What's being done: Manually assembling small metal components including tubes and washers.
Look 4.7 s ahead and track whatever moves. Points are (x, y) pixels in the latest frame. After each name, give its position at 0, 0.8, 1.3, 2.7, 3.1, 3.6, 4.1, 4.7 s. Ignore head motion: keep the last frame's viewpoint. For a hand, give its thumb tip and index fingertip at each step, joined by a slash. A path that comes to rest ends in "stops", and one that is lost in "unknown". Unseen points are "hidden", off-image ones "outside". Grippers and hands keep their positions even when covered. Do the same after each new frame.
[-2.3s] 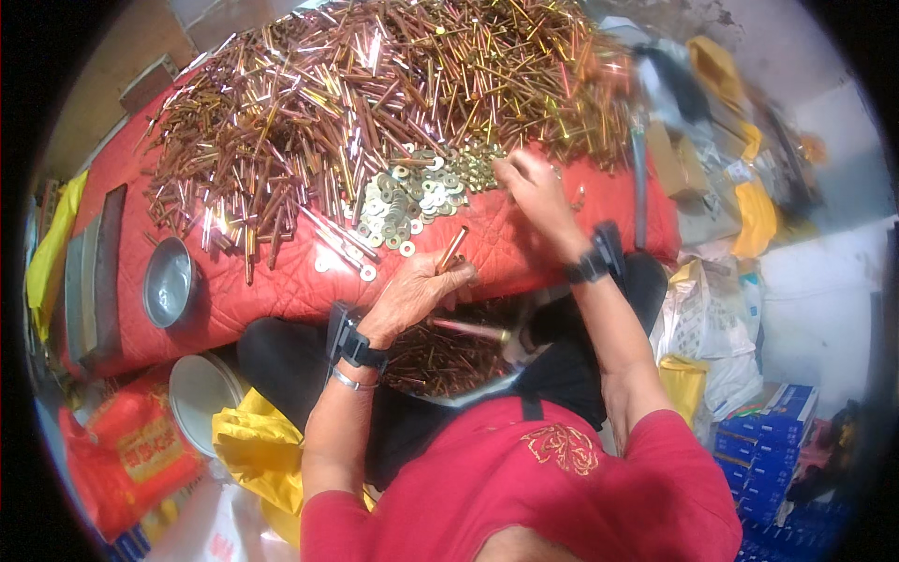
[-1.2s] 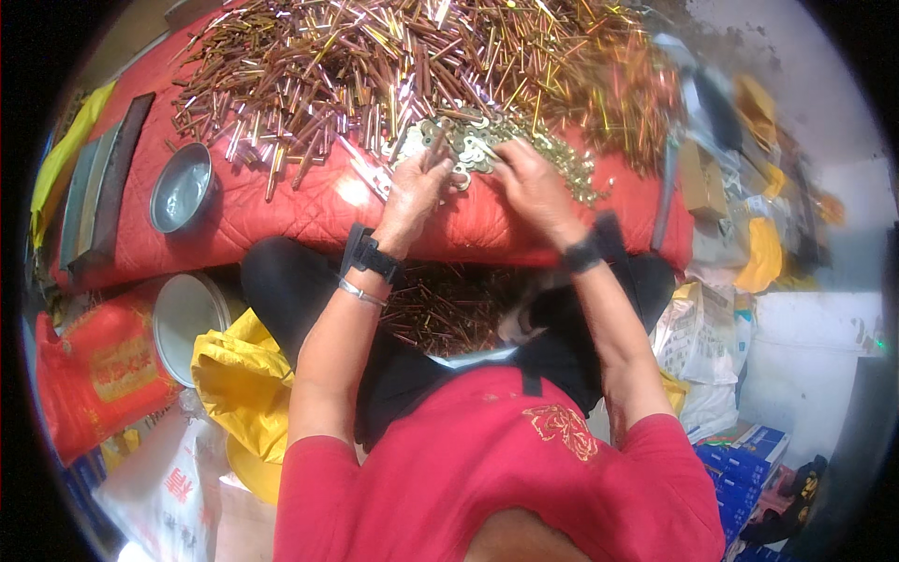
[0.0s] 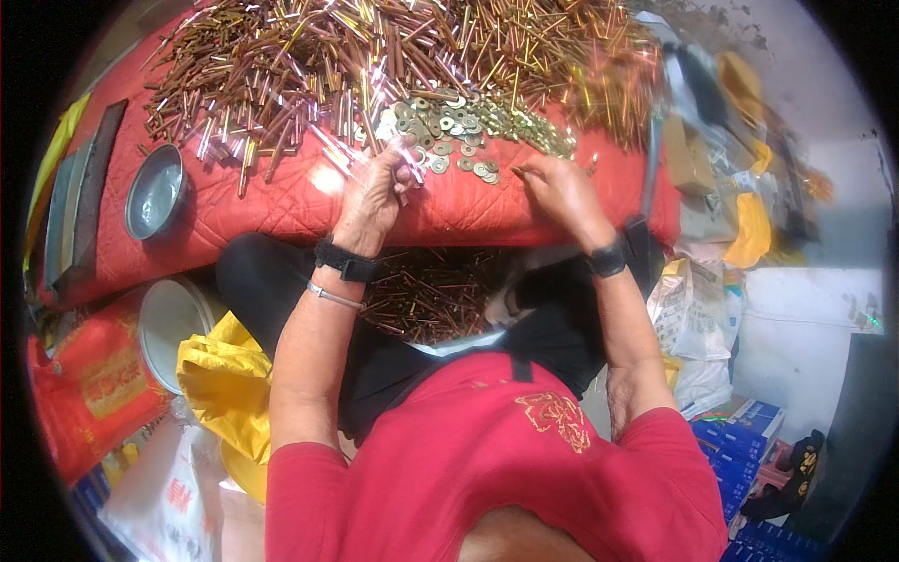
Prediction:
copper-colored metal tube: (413, 169) (416, 174) (408, 188) (454, 189) (407, 186) (395, 134) (401, 134) (425, 135)
copper-colored metal tube: hidden hidden (432, 152) (469, 223) (416, 149) (389, 162) (448, 145) (467, 163)
left hand: (398, 136)/(411, 139) (399, 139)/(415, 145) (412, 139)/(421, 133) (461, 223)/(459, 237) (389, 134)/(408, 132) (383, 136)/(407, 146) (429, 145)/(443, 168) (452, 160)/(454, 185)
right hand: (526, 174)/(523, 168) (522, 177)/(518, 176) (513, 179)/(508, 180) (508, 235)/(487, 224) (443, 147)/(440, 149) (508, 136)/(514, 131) (494, 140)/(488, 130) (493, 147)/(486, 145)

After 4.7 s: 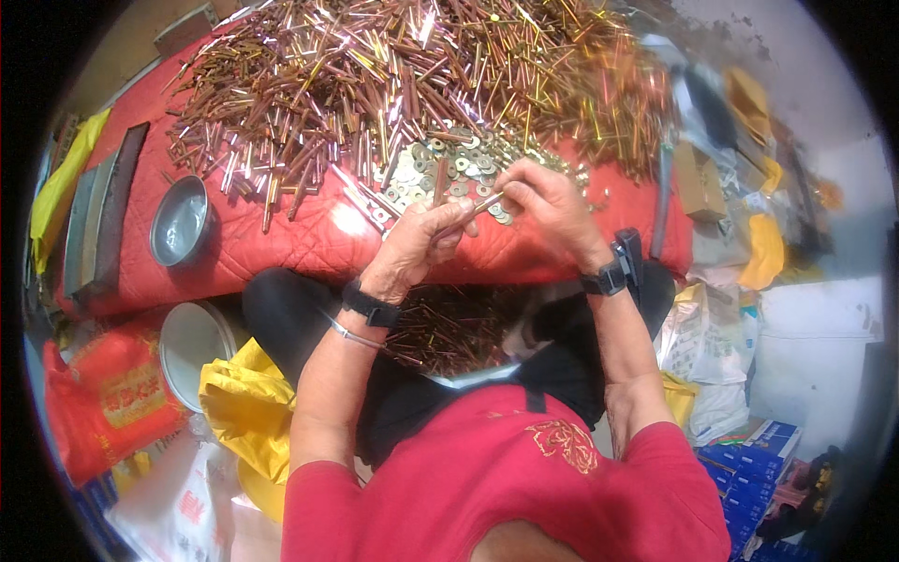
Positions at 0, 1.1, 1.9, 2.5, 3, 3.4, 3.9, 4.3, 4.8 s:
copper-colored metal tube: (440, 180) (413, 173) (431, 182) (452, 194) (453, 195) (457, 193) (460, 193) (457, 196) (456, 209)
copper-colored metal tube: (480, 207) (452, 188) (469, 199) (489, 215) (480, 227) (481, 228) (491, 235) stops
left hand: (467, 204)/(468, 228) (441, 183)/(450, 206) (460, 198)/(472, 216) (481, 217)/(487, 236) (478, 221)/(484, 237) (481, 216)/(485, 236) (483, 220)/(485, 241) (482, 220)/(487, 242) (480, 226)/(484, 249)
right hand: (506, 190)/(498, 188) (504, 184)/(500, 178) (504, 192)/(491, 181) (517, 207)/(512, 199) (524, 207)/(515, 193) (541, 202)/(531, 203) (529, 206)/(519, 201) (526, 207)/(520, 199) (512, 212)/(514, 205)

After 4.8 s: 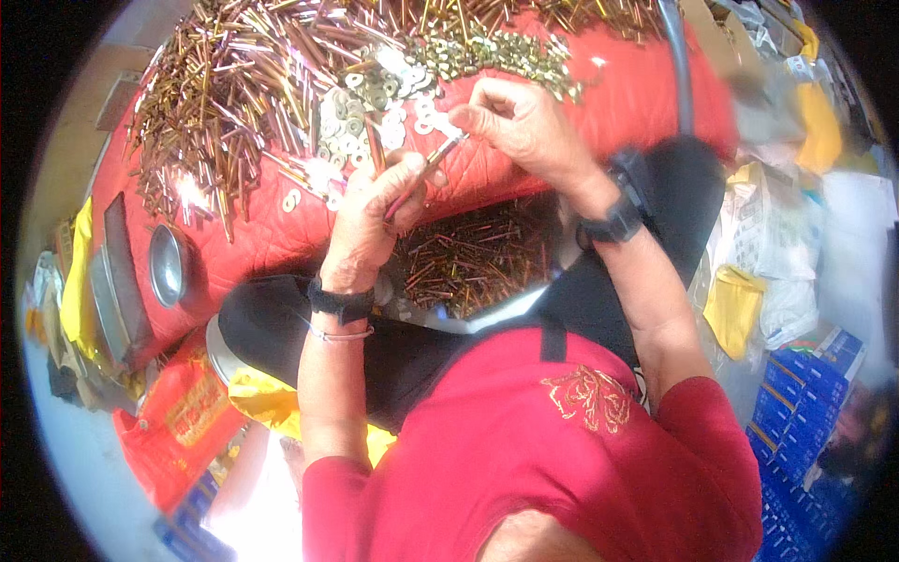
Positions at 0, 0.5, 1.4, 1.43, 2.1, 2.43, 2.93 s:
copper-colored metal tube: (377, 150) (384, 145) (364, 142) (364, 142) (354, 132) stops
copper-colored metal tube: (430, 164) (437, 164) (404, 171) (405, 170) (394, 150) (391, 147) (398, 141)
thin brass-colored bolt: hidden hidden hidden hidden (473, 60) (494, 105) (478, 117)
left hand: (411, 159)/(432, 181) (419, 161)/(436, 183) (399, 142)/(412, 130) (397, 141)/(410, 131) (380, 129)/(399, 113) (387, 130)/(400, 111) (388, 135)/(402, 122)
right hand: (454, 124)/(458, 114) (448, 123)/(463, 121) (448, 14)/(475, 4) (451, 14)/(474, 2) (491, 45)/(491, 42) (506, 107)/(500, 92) (487, 112)/(492, 114)

